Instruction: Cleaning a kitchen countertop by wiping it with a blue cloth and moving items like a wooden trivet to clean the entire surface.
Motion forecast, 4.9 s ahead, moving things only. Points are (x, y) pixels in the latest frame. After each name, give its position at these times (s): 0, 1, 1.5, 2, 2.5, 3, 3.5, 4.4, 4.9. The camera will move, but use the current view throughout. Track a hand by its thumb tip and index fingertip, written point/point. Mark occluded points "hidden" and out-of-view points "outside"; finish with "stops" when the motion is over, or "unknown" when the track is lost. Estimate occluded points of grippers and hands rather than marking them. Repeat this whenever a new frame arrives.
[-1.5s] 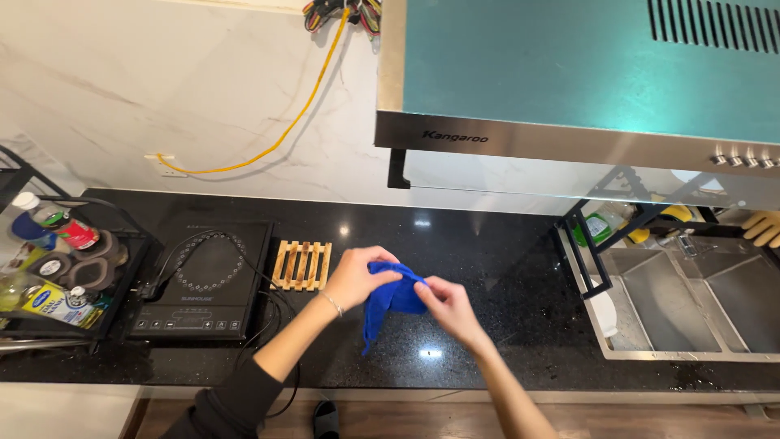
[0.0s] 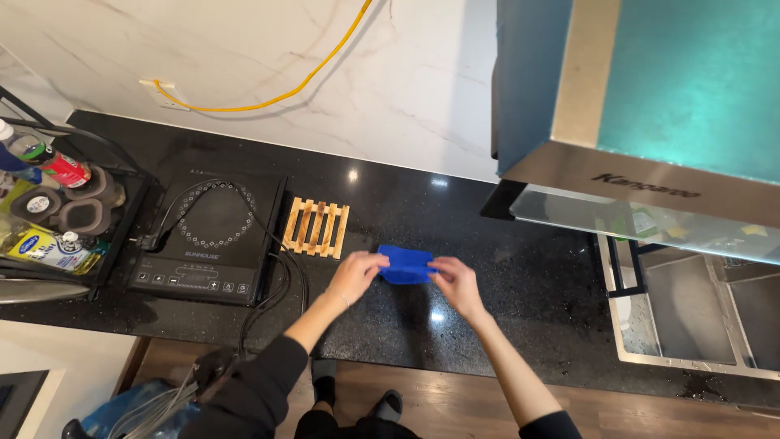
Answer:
blue cloth: (406, 265) (389, 312) (388, 328) (388, 323) (384, 317) (341, 329) (396, 322) (343, 304) (429, 274)
left hand: (376, 270)/(388, 267) (372, 278)/(382, 276) (366, 353)/(373, 333) (338, 362)/(344, 354) (299, 375)/(306, 365) (290, 406)/(296, 398) (291, 370)/(297, 364) (237, 351)/(238, 360) (237, 355)/(235, 364)
right hand: (430, 274)/(427, 263) (419, 286)/(415, 277) (414, 358)/(411, 339) (345, 335)/(382, 299) (394, 321)/(395, 306) (314, 333)/(320, 310) (373, 319)/(384, 298) (318, 308)/(324, 285) (414, 262)/(425, 251)

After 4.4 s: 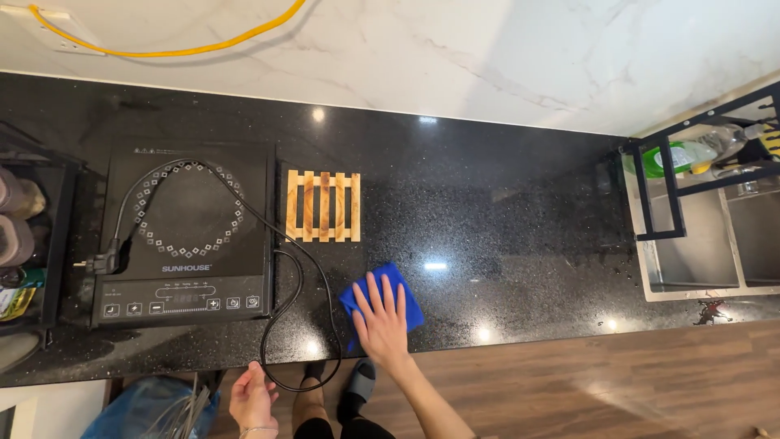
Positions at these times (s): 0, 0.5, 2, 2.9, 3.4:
blue cloth: (381, 304) (470, 250) (440, 312) (529, 323) (390, 247)
right hand: (353, 313)/(354, 284) (452, 239)/(459, 222) (440, 318)/(443, 293) (519, 316)/(523, 299) (365, 259)/(362, 235)

